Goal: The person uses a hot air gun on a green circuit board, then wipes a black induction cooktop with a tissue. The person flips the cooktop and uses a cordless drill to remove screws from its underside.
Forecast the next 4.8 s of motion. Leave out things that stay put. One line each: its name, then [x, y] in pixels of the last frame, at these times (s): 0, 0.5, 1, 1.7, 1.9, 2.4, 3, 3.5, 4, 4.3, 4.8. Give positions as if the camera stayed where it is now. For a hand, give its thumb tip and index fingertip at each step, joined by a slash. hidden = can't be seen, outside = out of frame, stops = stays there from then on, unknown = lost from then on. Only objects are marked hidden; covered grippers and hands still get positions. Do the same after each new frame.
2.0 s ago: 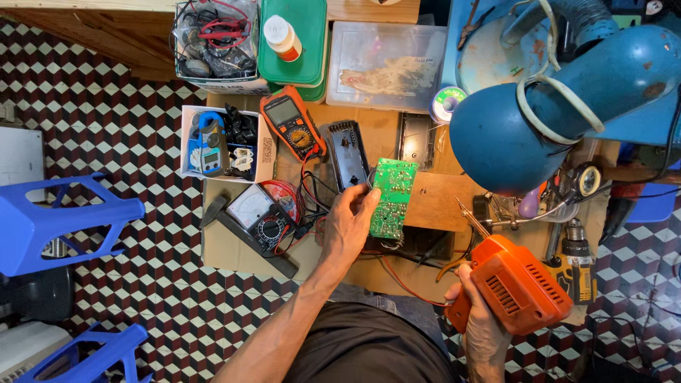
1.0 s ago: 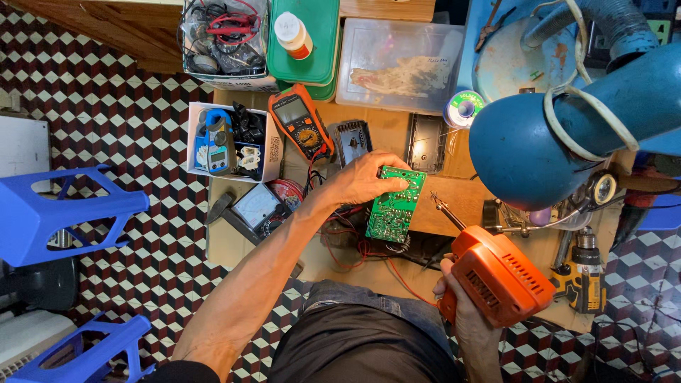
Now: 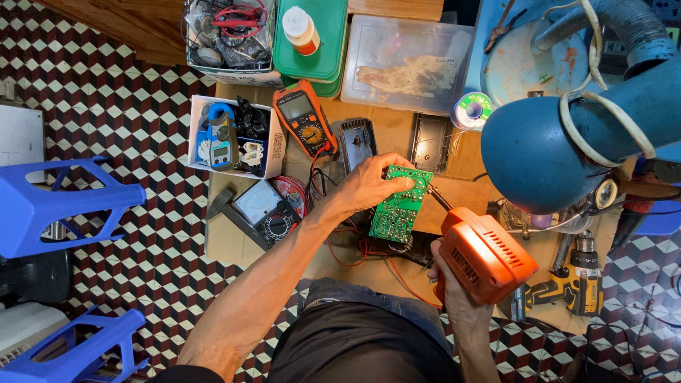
orange soldering gun: [483, 256] [481, 254] [479, 265] [483, 267] [484, 268] [475, 266] [471, 265] [468, 268] [464, 267] [466, 267] [481, 285]
left hand: [410, 185]/[411, 175] [409, 185]/[411, 176] [403, 193]/[409, 184] [405, 196]/[407, 185] [409, 200]/[411, 186] [404, 199]/[407, 186] [402, 200]/[406, 187] [398, 203]/[403, 190] stops
right hand: [436, 248]/[441, 244] [434, 247]/[437, 245] [430, 255]/[433, 251] [435, 259]/[437, 253] [436, 263]/[437, 259] [428, 260]/[432, 255] [424, 258]/[428, 257] [421, 261]/[423, 262] [418, 261]/[433, 250] [418, 260]/[421, 257] [432, 274]/[437, 267]

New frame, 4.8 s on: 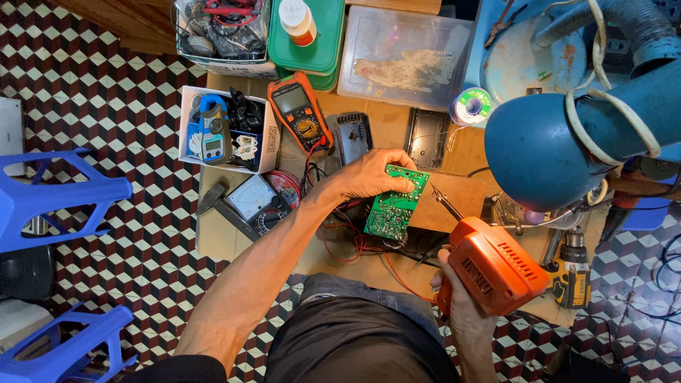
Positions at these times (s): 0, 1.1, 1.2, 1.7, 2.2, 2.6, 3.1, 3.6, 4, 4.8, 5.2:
orange soldering gun: [494, 267] [514, 269] [514, 270] [519, 291] [517, 306] [518, 305] [507, 303] [504, 285] [508, 275] [519, 283] [518, 282]
solder wire strand: [451, 138] [451, 138] [451, 138] [418, 102] [398, 123] [417, 128] [417, 128] [412, 101] [413, 110] [418, 113] [418, 114]
left hand: [409, 189]/[412, 176] [393, 118]/[395, 110] [404, 130]/[407, 106] [376, 98]/[375, 115] [354, 146]/[353, 147] [382, 145]/[381, 140] [390, 150]/[386, 146] [400, 142]/[404, 135] [400, 144]/[405, 139] [432, 184]/[429, 157] [425, 167]/[428, 159]
right hand: [444, 258]/[448, 251] [460, 260]/[496, 236] [461, 260]/[495, 240] [463, 277]/[487, 258] [461, 290]/[477, 272] [460, 291]/[477, 273] [448, 288]/[482, 263] [449, 272]/[456, 262] [452, 262]/[459, 252] [463, 270]/[467, 260] [462, 269]/[466, 260]

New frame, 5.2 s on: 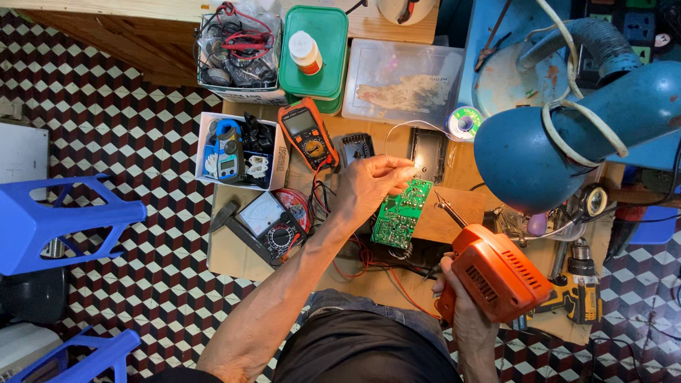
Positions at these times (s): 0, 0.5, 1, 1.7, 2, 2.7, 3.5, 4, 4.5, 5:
green circuit board: [401, 213] [401, 213] [401, 213] [401, 213] [401, 213] [401, 213] [401, 213] [401, 213] [390, 208] [435, 206]
orange soldering gun: [497, 274] [487, 264] [484, 261] [480, 255] [481, 254] [482, 253] [481, 251] [523, 312] [537, 316] [576, 270]
solder wire strand: [400, 126] [403, 126] [404, 127] [406, 129] [407, 128] [408, 127] [406, 123] [435, 157] stops
left hand: [406, 171]/[410, 165] [411, 176]/[408, 170] [414, 176]/[411, 169] [415, 175]/[413, 167] [417, 173]/[415, 167] [419, 172]/[417, 165] [420, 168]/[418, 162] [384, 149]/[372, 130] [451, 229]/[425, 201] [502, 214]/[485, 196]
right hand: [445, 264]/[449, 257] [441, 255]/[440, 252] [440, 252]/[440, 249] [438, 246]/[439, 245] [440, 244]/[440, 243] [440, 243]/[441, 240] [441, 241]/[441, 240] [479, 294]/[493, 282] [577, 337]/[603, 352] [625, 288]/[662, 292]

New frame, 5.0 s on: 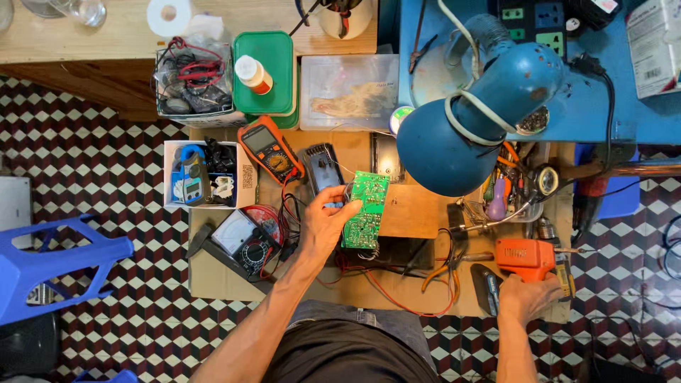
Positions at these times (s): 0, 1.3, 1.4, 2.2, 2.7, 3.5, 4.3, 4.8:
green circuit board: [365, 210] [404, 193] [404, 194] [388, 200] [358, 218] [375, 267] [452, 238] [452, 238]
black power plug with cord: [585, 66] [585, 66] [585, 66] [585, 66] [585, 66] [585, 66] [585, 66] outside
left hand: [357, 207]/[348, 191] [405, 166]/[403, 154] [406, 166]/[404, 158] [386, 167]/[384, 169] [343, 219]/[347, 199] [360, 276]/[361, 249] [379, 271]/[371, 255] [517, 322]/[506, 309]
right hand: [520, 270]/[553, 270] [378, 219]/[433, 175] [379, 221]/[432, 177] [372, 228]/[413, 182] [359, 265]/[392, 218] [411, 304]/[407, 300] outside outside

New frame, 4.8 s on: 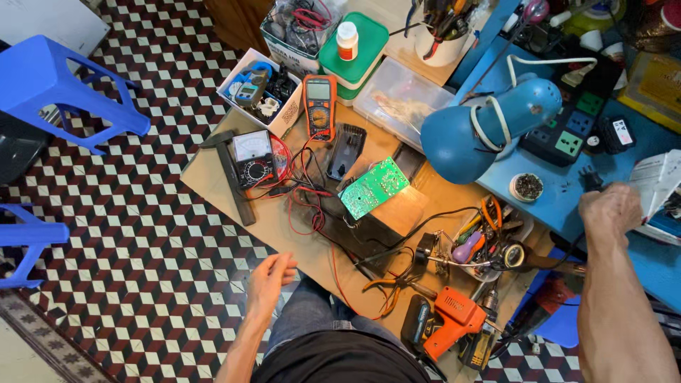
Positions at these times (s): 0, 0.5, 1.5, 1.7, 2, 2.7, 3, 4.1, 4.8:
green circuit board: [373, 188] [373, 188] [647, 171] outside outside [441, 192] [441, 192] [416, 175] [382, 125]
black power plug with cord: [591, 180] outside outside outside outside outside [672, 321] hidden hidden
thin brown rectangular board: [400, 207] [400, 207] [400, 207] [400, 207] [400, 207] [400, 207] [400, 207] [400, 207] [449, 144]
left hand: [283, 255]/[291, 254] [435, 242]/[426, 229] [678, 212]/outside outside outside outside/[680, 243] [627, 363]/[600, 355] [391, 160]/[384, 122] [384, 112]/[377, 86]
right hand: [594, 190]/[605, 188] outside outside outside outside outside outside [400, 280]/[421, 274] [459, 165]/[473, 155]

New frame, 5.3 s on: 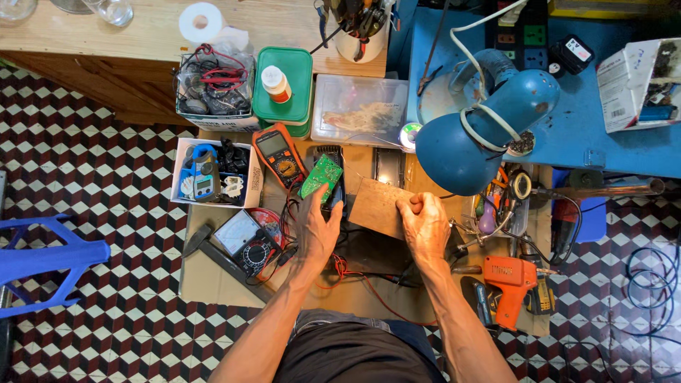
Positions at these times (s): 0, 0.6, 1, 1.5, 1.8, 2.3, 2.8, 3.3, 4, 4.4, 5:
green circuit board: [321, 179] [316, 193] stops
thin brown rectangular board: [389, 211] [385, 234] [416, 232] [435, 220] [429, 229] [408, 241] [395, 255] [435, 359] [403, 320] [422, 351] [357, 362]
metal can with white contents: hidden hidden hidden hidden hidden hidden hidden [376, 245] [342, 131] [335, 109] [320, 128]
left hand: [340, 204]/[324, 185] [359, 240]/[349, 218] [401, 264]/[427, 201] [423, 253]/[436, 194] [415, 264]/[430, 199] [350, 278]/[332, 224] [331, 276]/[317, 240] [376, 287]/[375, 249] [352, 144]/[317, 95] [348, 139]/[332, 107] [322, 295]/[334, 246]
right hand: [401, 203]/[414, 203] [415, 228]/[414, 227] [553, 184]/[547, 187] [588, 137]/[585, 138] [618, 141]/[606, 146] [446, 249]/[446, 241] [433, 274]/[427, 261] outside [427, 331]/[431, 321] outside/[449, 374] [383, 379]/[384, 364]

